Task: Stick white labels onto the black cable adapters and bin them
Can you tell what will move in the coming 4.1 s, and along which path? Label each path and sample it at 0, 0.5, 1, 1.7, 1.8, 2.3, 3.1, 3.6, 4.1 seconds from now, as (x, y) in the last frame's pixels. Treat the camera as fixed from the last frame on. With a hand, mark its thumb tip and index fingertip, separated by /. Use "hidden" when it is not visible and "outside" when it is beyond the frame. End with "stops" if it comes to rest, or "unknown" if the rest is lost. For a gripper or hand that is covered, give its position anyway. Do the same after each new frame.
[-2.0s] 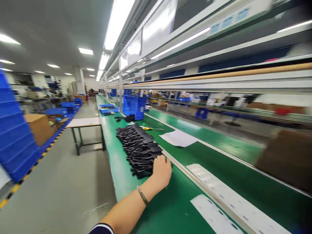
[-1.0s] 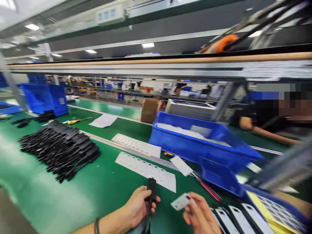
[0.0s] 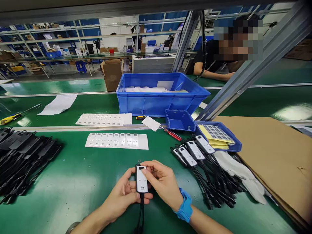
black cable adapter: (141, 180) (143, 180) (143, 180) (138, 179) (137, 179) (139, 166) hidden hidden hidden
white label: (142, 179) (143, 179) (143, 179) (138, 178) (137, 177) (139, 165) hidden hidden hidden
black cable adapter: hidden hidden hidden hidden hidden hidden hidden (34, 155) (113, 159)
white label: (135, 141) (135, 141) (135, 141) (135, 141) (135, 141) (135, 141) (135, 141) (145, 153) (143, 161)
left hand: (145, 195)/(141, 171) (147, 191)/(143, 172) (147, 191)/(143, 172) (134, 172)/(140, 169) (136, 174)/(140, 169) (130, 168)/(134, 158) (113, 161)/(113, 151) (47, 157)/(36, 156) (118, 162)/(117, 161)
right hand: (143, 169)/(139, 167) (145, 170)/(141, 167) (144, 169)/(141, 166) (133, 197)/(137, 157) (136, 184)/(137, 157) (142, 176)/(140, 152) (137, 135)/(136, 138) (152, 157)/(152, 153) (152, 159)/(151, 161)

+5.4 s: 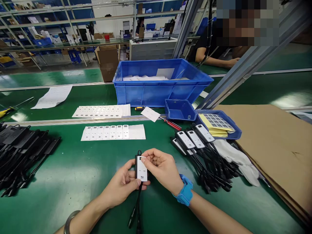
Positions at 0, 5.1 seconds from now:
right hand: (142, 158)/(142, 159) (113, 205)/(106, 207)

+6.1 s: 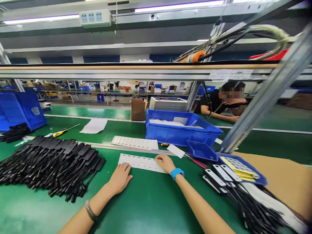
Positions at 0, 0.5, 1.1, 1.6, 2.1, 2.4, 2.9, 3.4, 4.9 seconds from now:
black cable adapter: hidden hidden (127, 166) (146, 187) (149, 191) (150, 192) (149, 192) (143, 184) (206, 182)
white label: (158, 164) (163, 158) (152, 173) (150, 182) (150, 185) (150, 187) (150, 187) (144, 182) (206, 181)
left hand: (131, 176)/(133, 167) (109, 169)/(108, 163) (131, 170)/(130, 168) (150, 193)/(148, 180) (152, 192)/(150, 182) (153, 192)/(151, 182) (152, 192)/(151, 183) (143, 178)/(146, 175) (126, 171)/(126, 162)
right hand: (156, 155)/(158, 158) (170, 157)/(170, 158) (159, 169)/(158, 169) (152, 174)/(152, 176) (150, 177)/(151, 179) (151, 178)/(152, 180) (151, 177)/(154, 171) (142, 188)/(143, 168) (169, 164)/(168, 164)

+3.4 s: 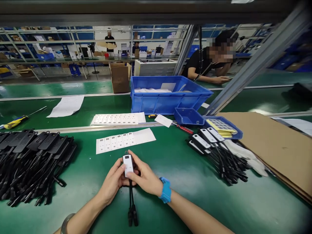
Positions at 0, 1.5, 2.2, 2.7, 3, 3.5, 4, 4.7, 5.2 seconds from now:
black cable adapter: (128, 166) (189, 148) stops
white label: (128, 166) (189, 148) stops
black cable adapter: hidden hidden (99, 151) (133, 170) (134, 172) (135, 171) (133, 171) (128, 162) (153, 155)
white label: (131, 138) (131, 138) (141, 152) (135, 168) (135, 171) (136, 171) (134, 170) (127, 161) (152, 155)
white label backing sheet: (125, 140) (127, 148) (125, 145) stops
left hand: (126, 164)/(130, 158) (107, 158)/(106, 147) (105, 152)/(103, 149) (135, 180)/(133, 165) (137, 182)/(135, 166) (138, 179)/(137, 165) (132, 175)/(133, 165) (127, 163)/(125, 153) (126, 167)/(124, 153)
right hand: (126, 175)/(126, 151) (155, 141)/(153, 140) (149, 148)/(147, 149) (137, 159)/(136, 159) (136, 162)/(134, 161) (136, 162)/(135, 160) (132, 166)/(132, 153) (127, 168)/(127, 146) (166, 144)/(161, 135)

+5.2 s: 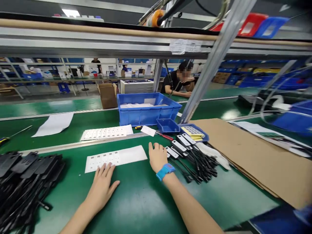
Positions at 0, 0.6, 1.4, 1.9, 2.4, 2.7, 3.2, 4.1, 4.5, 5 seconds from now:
black cable adapter: (140, 164) (163, 155) stops
white label: (140, 164) (163, 154) stops
black cable adapter: hidden hidden (93, 168) (122, 182) (123, 183) (124, 183) (124, 184) (118, 181) (119, 174) (159, 158)
white label: (116, 157) (124, 163) (125, 169) (123, 177) (123, 181) (123, 182) (124, 182) (118, 180) (120, 173) (159, 158)
white label backing sheet: (116, 159) (114, 162) (109, 157) (109, 157) (109, 157) (109, 157) (109, 157) (109, 157) (109, 157) (116, 166)
left hand: (117, 180)/(115, 167) (106, 178)/(109, 166) (99, 171)/(96, 168) (123, 191)/(122, 177) (124, 189)/(123, 177) (125, 188)/(124, 177) (125, 188)/(123, 176) (116, 178)/(119, 173) (113, 175)/(116, 168) (112, 182)/(113, 171)
right hand: (152, 152)/(147, 145) (129, 159)/(128, 161) (129, 163)/(130, 165) (124, 167)/(126, 169) (122, 172)/(124, 172) (122, 172)/(124, 173) (122, 172)/(125, 173) (118, 181)/(115, 165) (120, 179)/(118, 158) (140, 157)/(133, 152)

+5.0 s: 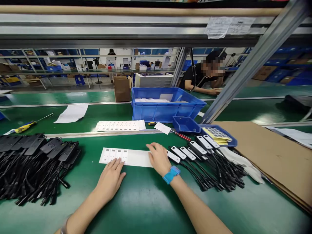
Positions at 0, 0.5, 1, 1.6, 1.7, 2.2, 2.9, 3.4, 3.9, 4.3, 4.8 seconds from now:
black cable adapter: hidden hidden (64, 153) (122, 166) (127, 170) (134, 174) (134, 174) (129, 171) (130, 165) (151, 162) (172, 158)
white label: (125, 155) (128, 162) (134, 159) (137, 165) (138, 166) (134, 173) (135, 173) (129, 170) (130, 165) (150, 161) (172, 157)
white label backing sheet: (128, 157) (136, 162) (123, 150) (123, 150) (123, 150) (123, 150) (123, 150) (123, 150) (123, 150) (123, 150) (131, 156)
left hand: (124, 172)/(125, 162) (118, 173)/(126, 164) (71, 157)/(64, 154) (127, 168)/(127, 166) (132, 175)/(132, 168) (137, 183)/(136, 169) (138, 180)/(137, 170) (127, 169)/(133, 167) (130, 165)/(124, 156) (133, 170)/(129, 154) (117, 169)/(122, 164)
right hand: (153, 152)/(146, 146) (131, 159)/(130, 159) (143, 159)/(141, 158) (142, 157)/(141, 159) (140, 157)/(140, 160) (135, 164)/(135, 166) (135, 164)/(136, 159) (126, 178)/(128, 158) (130, 167)/(128, 150) (157, 153)/(154, 139) (134, 155)/(129, 151)

